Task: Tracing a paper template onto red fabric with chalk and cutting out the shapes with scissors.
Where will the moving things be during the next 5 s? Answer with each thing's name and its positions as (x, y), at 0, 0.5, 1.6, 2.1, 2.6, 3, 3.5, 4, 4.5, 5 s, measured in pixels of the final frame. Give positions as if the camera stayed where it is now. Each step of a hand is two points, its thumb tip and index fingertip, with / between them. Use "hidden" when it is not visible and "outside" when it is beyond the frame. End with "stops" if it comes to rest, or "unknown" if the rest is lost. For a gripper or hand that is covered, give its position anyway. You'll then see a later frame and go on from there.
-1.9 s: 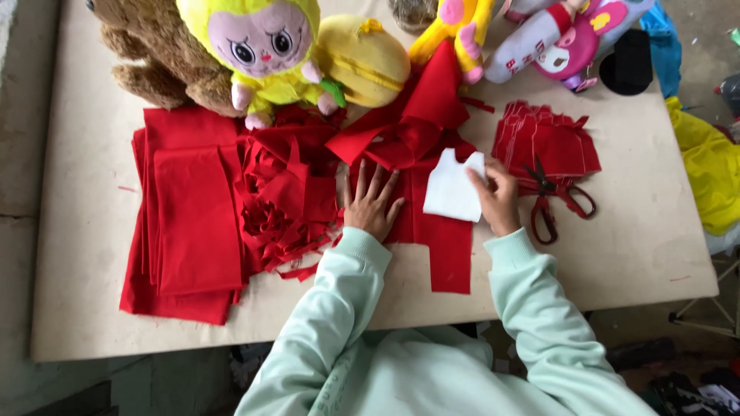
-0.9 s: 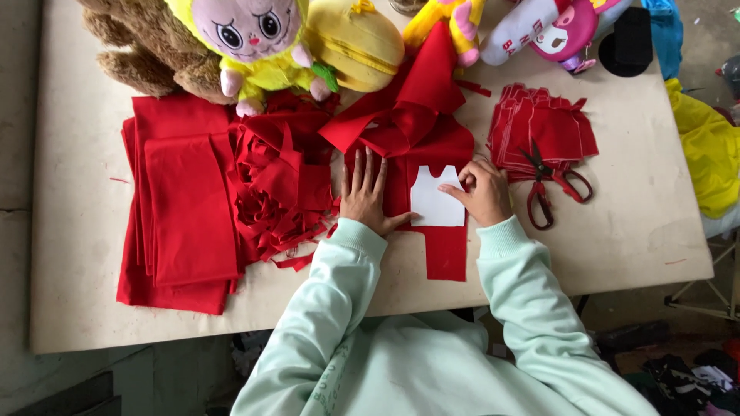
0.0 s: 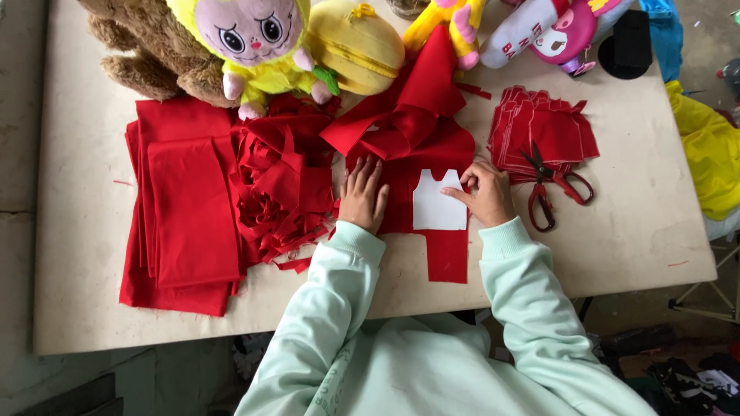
yellow tailor's chalk: (502, 201) (502, 201) (502, 201) (502, 201) (502, 201) (502, 201) (502, 201) (493, 188) (466, 168) (463, 168)
left hand: (387, 189)/(381, 163) (374, 186)/(375, 169) (424, 225)/(403, 170) (420, 214)/(398, 170) (404, 204)/(413, 198) (441, 217)/(450, 201) (451, 218)/(452, 202) stops
right hand: (444, 191)/(463, 183) (445, 192)/(464, 184) (481, 237)/(473, 229) (445, 236)/(441, 223) (445, 235)/(441, 224) (448, 233)/(446, 226) (498, 214)/(514, 191) (491, 195)/(500, 195) (463, 173)/(470, 175) (459, 173)/(467, 174)

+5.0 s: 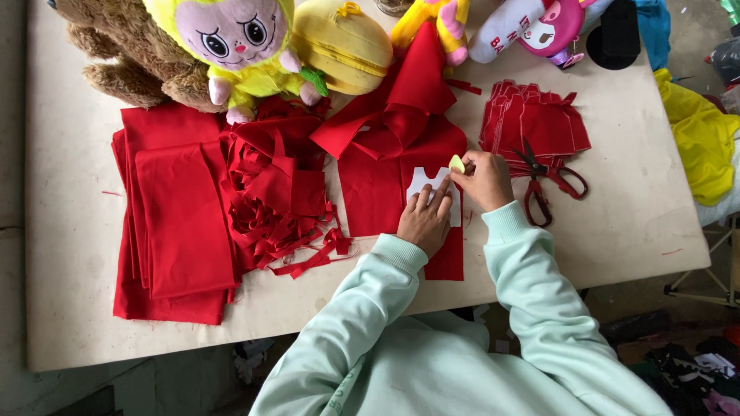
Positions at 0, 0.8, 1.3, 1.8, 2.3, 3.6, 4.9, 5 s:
yellow tailor's chalk: (457, 165) (461, 180) (465, 185) (468, 190) (468, 208) (459, 170) (448, 159) (448, 159)
right hand: (453, 171)/(461, 171) (457, 190)/(466, 187) (463, 196)/(472, 192) (463, 196)/(470, 199) (462, 213)/(470, 217) (458, 174)/(462, 166) (450, 164)/(451, 156) (449, 164)/(451, 156)

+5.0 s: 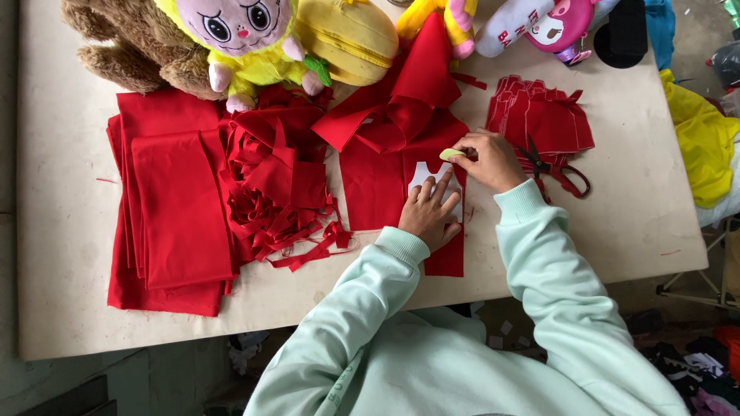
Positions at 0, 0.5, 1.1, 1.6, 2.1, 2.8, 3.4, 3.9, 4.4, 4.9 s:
right hand: (453, 158)/(454, 150) (450, 158)/(450, 153) (454, 159)/(455, 155) (452, 158)/(454, 153) (456, 157)/(455, 149) (447, 158)/(447, 151) (450, 158)/(449, 152) (457, 158)/(455, 153) (451, 159)/(447, 158) (446, 162)/(445, 165)

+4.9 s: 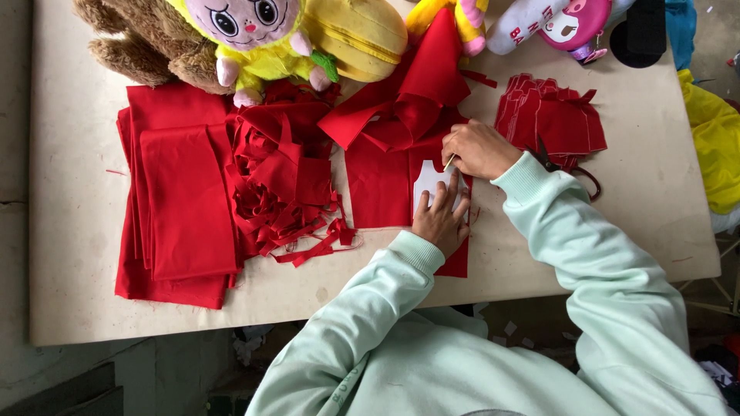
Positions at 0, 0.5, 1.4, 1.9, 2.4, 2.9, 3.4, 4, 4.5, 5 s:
yellow tailor's chalk: (449, 163) (444, 168) (442, 165) (444, 158) (440, 160) (442, 155) (438, 151) (429, 151) stops
right hand: (453, 162)/(452, 164) (449, 169)/(445, 169) (444, 169)/(441, 166) (446, 163)/(445, 156) (440, 168)/(439, 159) (438, 162)/(440, 148) (436, 156)/(437, 146) (427, 157)/(425, 147) stops

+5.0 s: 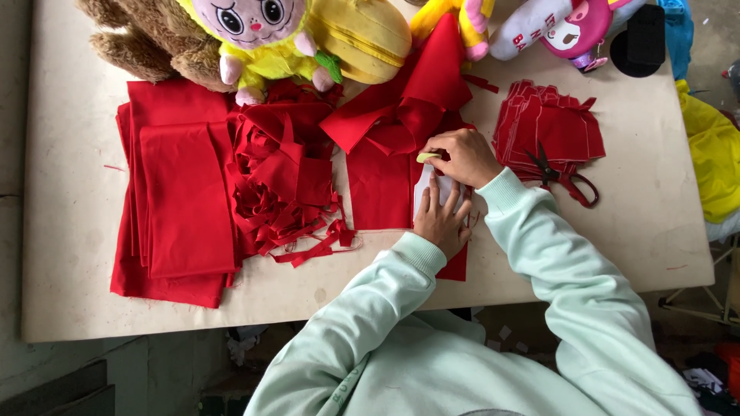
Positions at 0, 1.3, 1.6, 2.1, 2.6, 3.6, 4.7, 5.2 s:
yellow tailor's chalk: (428, 157) hidden hidden (411, 176) (417, 179) (413, 220) (476, 205) (469, 227)
left hand: (463, 228)/(466, 198) (490, 239)/(478, 190) (489, 238)/(479, 191) (488, 237)/(480, 190) (490, 236)/(479, 189) (485, 235)/(466, 202) (433, 210)/(444, 203) (427, 208)/(439, 202)
right hand: (425, 161)/(427, 156) (422, 161)/(429, 169) (422, 173)/(424, 177) (414, 181)/(412, 178) (423, 178)/(420, 180) (416, 213)/(417, 219) (475, 209)/(477, 200) (468, 231)/(466, 226)

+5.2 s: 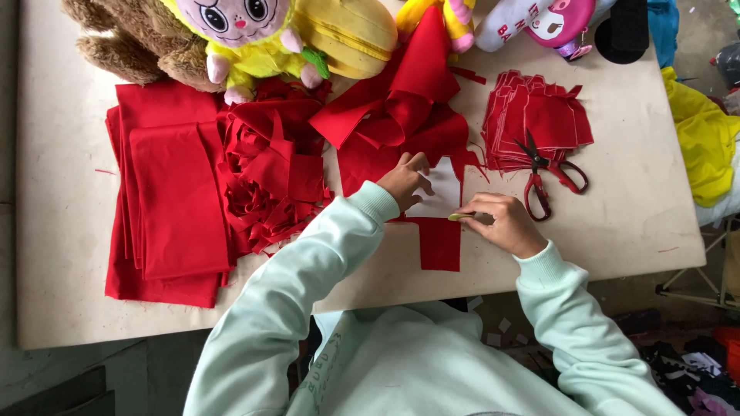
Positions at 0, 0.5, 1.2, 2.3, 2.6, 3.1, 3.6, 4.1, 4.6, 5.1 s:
white paper vest template: (436, 191) (436, 191) (436, 191) (434, 189) (433, 196) (433, 194) (435, 195) (427, 212) (302, 208) (290, 208)
yellow tailor's chalk: (460, 216) (463, 216) (421, 216) (485, 197) stops
left hand: (419, 201)/(431, 194) (418, 200)/(428, 195) (419, 200)/(428, 195) (429, 208)/(440, 197) (410, 239)/(424, 205) (428, 233)/(421, 177) (421, 231)/(432, 158) (410, 212)/(420, 160) (300, 198)/(283, 151) (356, 201)/(354, 189)
right hand: (460, 220)/(457, 215) (462, 220)/(460, 217) (419, 219)/(420, 217) (487, 198)/(494, 180) (487, 198)/(492, 185) (529, 190)/(539, 182) (540, 204)/(572, 172) (541, 194)/(565, 171) (539, 193)/(566, 173) (547, 191)/(561, 180)

